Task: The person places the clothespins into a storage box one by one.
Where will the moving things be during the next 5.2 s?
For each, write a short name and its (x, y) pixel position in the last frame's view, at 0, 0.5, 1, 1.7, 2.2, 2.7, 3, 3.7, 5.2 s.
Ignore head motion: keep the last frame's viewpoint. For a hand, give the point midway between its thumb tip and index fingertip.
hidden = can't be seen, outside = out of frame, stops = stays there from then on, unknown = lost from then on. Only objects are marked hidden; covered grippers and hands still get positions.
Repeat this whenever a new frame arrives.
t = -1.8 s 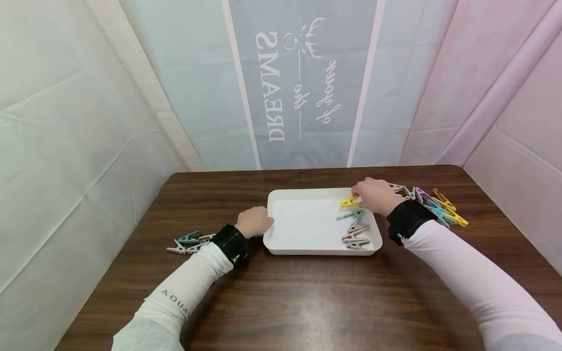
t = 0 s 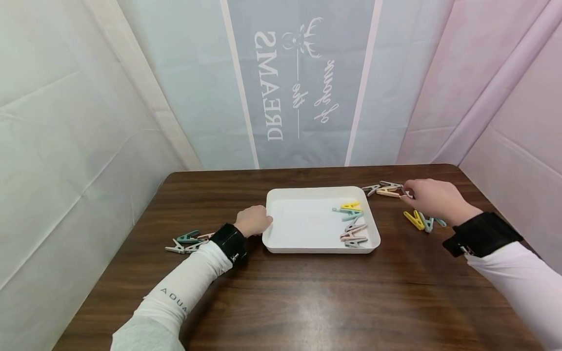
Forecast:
yellow clothespin: (414, 219) (414, 219) (412, 219) (405, 216) (395, 201) (385, 186) (360, 183) (340, 195) (341, 199)
right hand: (411, 197) (415, 213) (417, 216) (410, 219) (407, 218) (386, 191) (363, 189) (343, 202) (346, 200)

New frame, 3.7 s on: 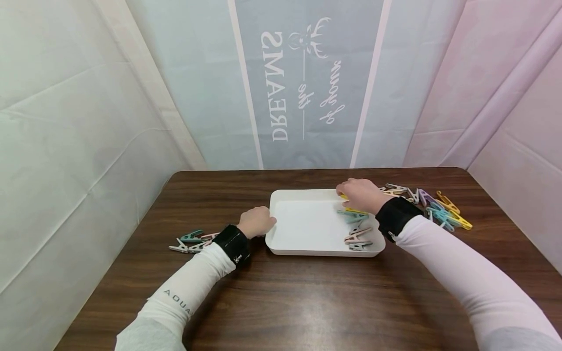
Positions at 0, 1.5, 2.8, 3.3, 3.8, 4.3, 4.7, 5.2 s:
mint green clothespin: (434, 226) (434, 226) (434, 226) (434, 227) (433, 229) (427, 230) (420, 225) (395, 200)
right hand: (347, 204) (351, 202) (443, 222) (443, 227) (442, 229) (440, 233) (435, 232) (408, 209)

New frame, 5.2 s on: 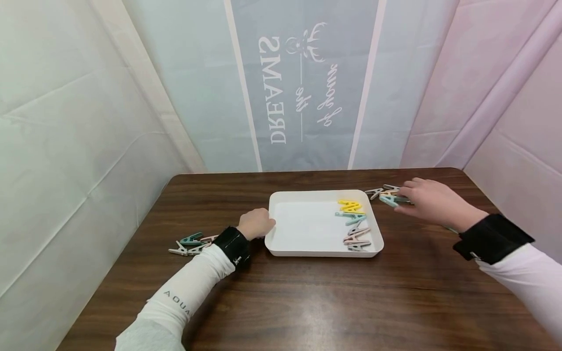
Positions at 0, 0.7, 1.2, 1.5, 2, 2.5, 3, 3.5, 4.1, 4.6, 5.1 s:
mint green clothespin: (392, 200) (336, 215) (336, 221) stops
right hand: (405, 208) (347, 219) (348, 223) (349, 223) (349, 225) (345, 225) (346, 227) (362, 202) (429, 197) (458, 223) (468, 233)

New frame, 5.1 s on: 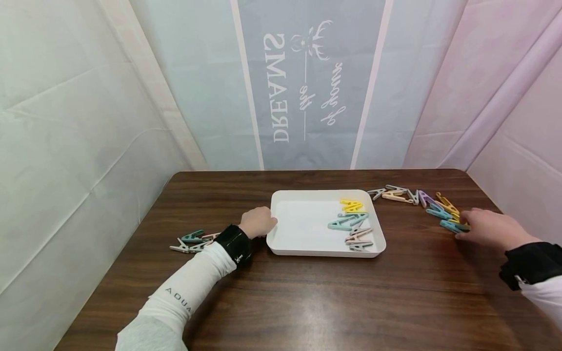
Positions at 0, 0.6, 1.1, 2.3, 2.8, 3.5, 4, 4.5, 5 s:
light blue clothespin: (453, 225) (453, 227) hidden (344, 193) (332, 202) (332, 207) stops

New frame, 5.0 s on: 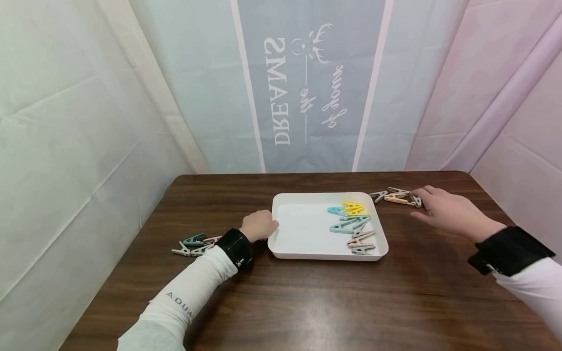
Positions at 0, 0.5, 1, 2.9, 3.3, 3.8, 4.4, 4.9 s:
yellow clothespin: (466, 225) (466, 225) (464, 224) hidden (459, 203) (400, 183) (337, 190) (324, 206)
right hand: (419, 206) (465, 221) (472, 228) unknown

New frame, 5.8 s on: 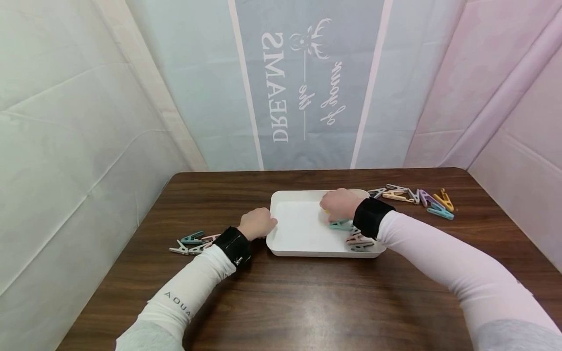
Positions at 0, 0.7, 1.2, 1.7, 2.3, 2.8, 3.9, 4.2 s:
light blue clothespin: (440, 212) (440, 212) (440, 212) (440, 212) (438, 209) (435, 207) (430, 205) (423, 194)
right hand: (334, 217) (384, 169) (429, 183) (445, 206) (448, 215) (442, 212) (438, 216) (428, 201)

